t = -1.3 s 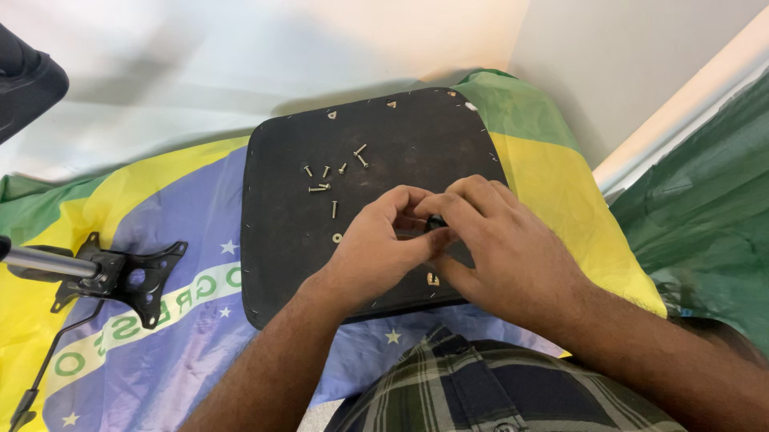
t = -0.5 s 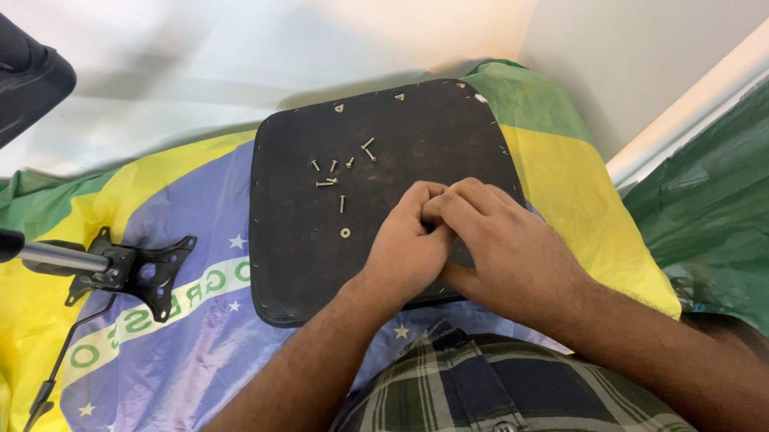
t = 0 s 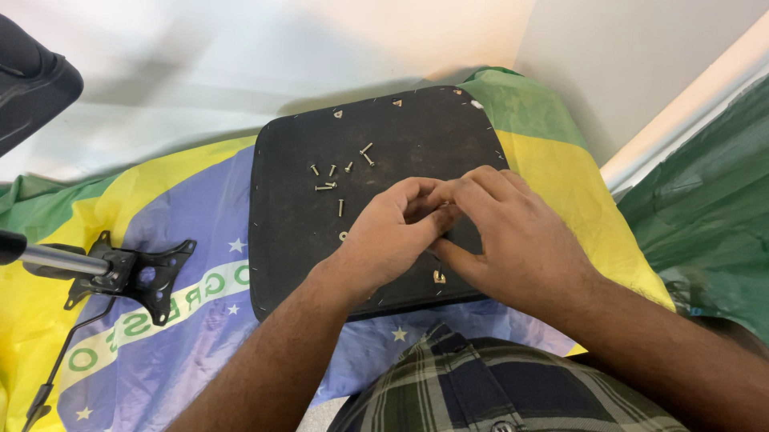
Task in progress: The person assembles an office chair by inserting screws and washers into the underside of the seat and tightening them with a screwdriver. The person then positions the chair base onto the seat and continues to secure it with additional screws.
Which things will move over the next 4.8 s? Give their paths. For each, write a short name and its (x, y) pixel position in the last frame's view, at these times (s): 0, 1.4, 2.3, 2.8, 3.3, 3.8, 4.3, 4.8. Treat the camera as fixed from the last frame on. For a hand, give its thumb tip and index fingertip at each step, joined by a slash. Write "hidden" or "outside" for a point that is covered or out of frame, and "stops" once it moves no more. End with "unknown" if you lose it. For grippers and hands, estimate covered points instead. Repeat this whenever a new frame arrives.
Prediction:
left hand: (450, 214)/(448, 196) (452, 234)/(439, 218) (449, 231)/(442, 192) (447, 227)/(440, 194) (445, 232)/(445, 206) (446, 223)/(443, 197) (443, 229)/(448, 204) (448, 227)/(453, 202)
right hand: (439, 246)/(443, 210) (451, 253)/(436, 216) (445, 261)/(434, 212) (437, 256)/(428, 204) (438, 259)/(431, 213) (440, 253)/(434, 210) (444, 256)/(429, 217) (451, 255)/(432, 227)

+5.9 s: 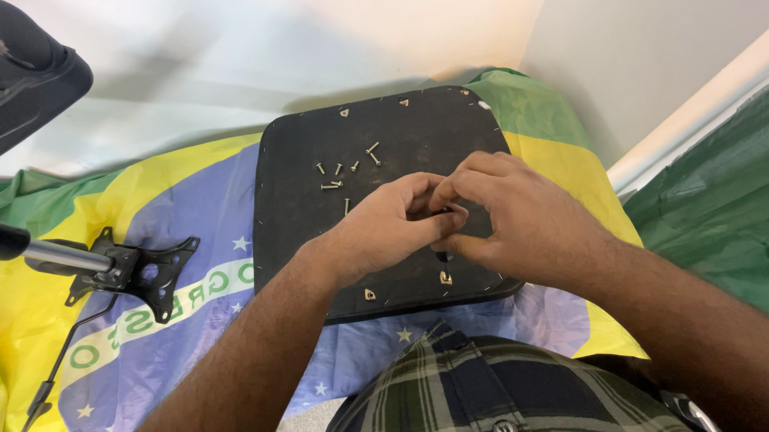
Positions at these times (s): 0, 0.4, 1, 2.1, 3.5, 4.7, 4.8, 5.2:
black-handled screwdriver: (445, 233) (446, 234) (446, 235) (450, 229) (501, 219) (552, 187) (569, 206) (562, 240)
black chair seat: (387, 204) (387, 204) (387, 204) (387, 204) (387, 204) (387, 204) (387, 204) (374, 218)
silver screw: (445, 276) (444, 271) (437, 268) (435, 271) (383, 239) (353, 246) stops
left hand: (457, 220)/(455, 199) (455, 223)/(459, 197) (456, 224)/(454, 195) (466, 242)/(437, 220) (386, 238)/(381, 238) (300, 260)/(291, 254) (286, 266)/(277, 260) (255, 276)/(219, 268)
right hand: (448, 240)/(445, 210) (450, 243)/(442, 211) (450, 247)/(447, 218) (448, 252)/(436, 221) (490, 220)/(508, 198) (535, 160)/(544, 159) (533, 176)/(538, 172) (511, 211)/(526, 215)

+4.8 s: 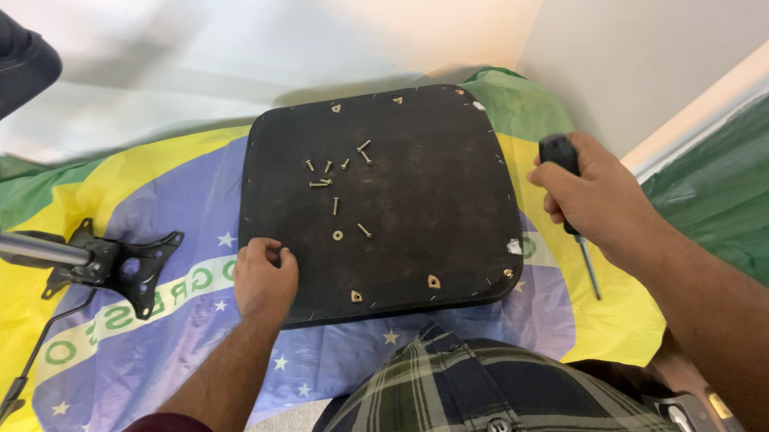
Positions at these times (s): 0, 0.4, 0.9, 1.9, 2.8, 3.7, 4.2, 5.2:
black-handled screwdriver: (571, 204) (558, 238) (570, 241) (529, 245) (506, 240) (477, 218) (476, 221) (463, 232)
black chair seat: (379, 205) (383, 210) (399, 210) (349, 211) (330, 220) (332, 213) stops
silver screw: (508, 274) (508, 274) (508, 274) (508, 274) (508, 274) (508, 274) (508, 274) (449, 257)
left hand: (286, 255)/(276, 250) (253, 264)/(216, 256) (273, 243)/(257, 261) (224, 231)/(203, 256) (244, 248)/(215, 238) (387, 279)/(387, 271) (422, 296)/(434, 263) (421, 266)/(421, 257)
right hand: (538, 174)/(542, 171) (511, 208)/(525, 213) (524, 215)/(544, 221) (481, 239)/(491, 232) (469, 228)/(477, 210) (474, 223)/(485, 201) (475, 226)/(483, 203) (453, 245)/(456, 219)

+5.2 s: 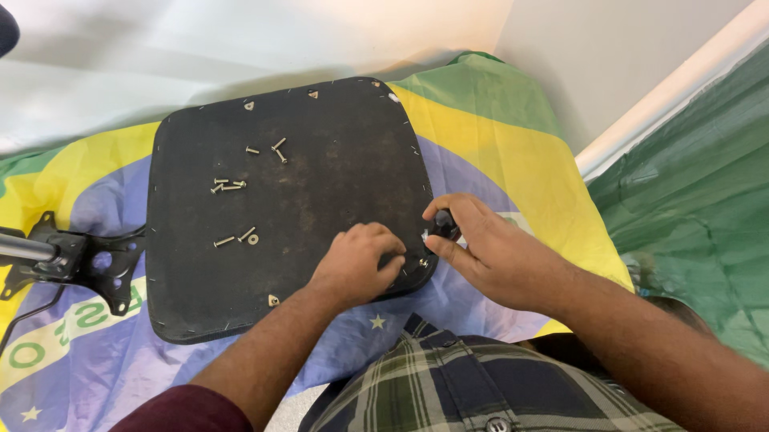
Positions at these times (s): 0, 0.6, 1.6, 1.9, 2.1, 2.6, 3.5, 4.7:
silver screw: (423, 263) (438, 273) (447, 286) (452, 289) (447, 285) (454, 283) hidden (447, 279)
left hand: (399, 264)/(399, 254) (454, 220)/(428, 208) (448, 224)/(418, 208) (449, 221)/(423, 211) (449, 219)/(421, 218) (437, 215)/(411, 225) (438, 222)/(426, 218) (431, 210)/(400, 211)
right hand: (430, 244)/(433, 216) (428, 253)/(426, 231) (432, 253)/(427, 236) (429, 242)/(423, 211) (431, 239)/(428, 218) (424, 241)/(418, 215) (428, 254)/(418, 216) (424, 230)/(432, 205)

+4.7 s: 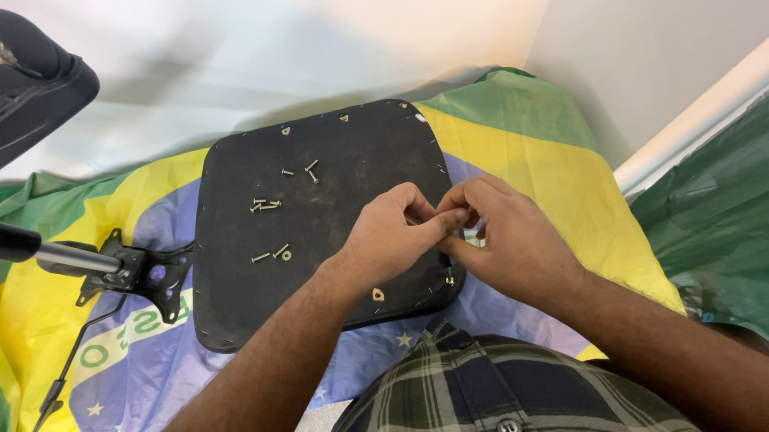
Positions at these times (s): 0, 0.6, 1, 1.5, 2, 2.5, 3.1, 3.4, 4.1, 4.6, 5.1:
left hand: (451, 222)/(422, 224) (453, 219)/(418, 221) (450, 215)/(442, 212) (448, 230)/(450, 199) (455, 223)/(448, 206) (460, 228)/(452, 208) (453, 219)/(433, 214) (461, 222)/(452, 205) (456, 226)/(429, 217) (461, 221)/(447, 200) (459, 225)/(453, 203)
right hand: (442, 240)/(450, 216) (441, 237)/(440, 213) (446, 240)/(446, 208) (457, 250)/(440, 223) (447, 252)/(437, 227) (448, 254)/(431, 227) (446, 242)/(440, 212) (447, 248)/(436, 216) (448, 248)/(440, 228) (448, 246)/(436, 227) (453, 248)/(436, 222)

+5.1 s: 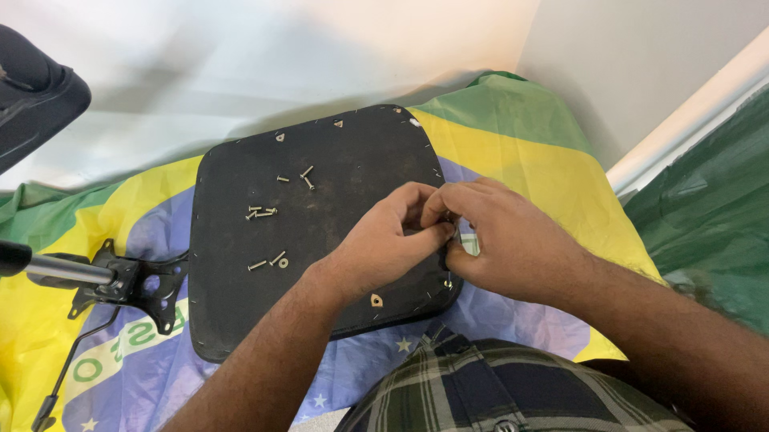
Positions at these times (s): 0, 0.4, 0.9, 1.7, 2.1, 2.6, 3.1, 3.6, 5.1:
left hand: (455, 227)/(449, 205) (447, 220)/(444, 196) (451, 232)/(451, 203) (452, 218)/(449, 205) (459, 215)/(444, 202) (452, 216)/(452, 196) (451, 227)/(452, 207) (462, 223)/(456, 216) (466, 215)/(454, 201)
right hand: (449, 250)/(432, 224) (447, 249)/(424, 223) (446, 252)/(425, 231) (443, 244)/(435, 217) (449, 241)/(435, 215) (446, 243)/(436, 220) (451, 249)/(437, 228) (455, 253)/(442, 226) (455, 238)/(442, 209)

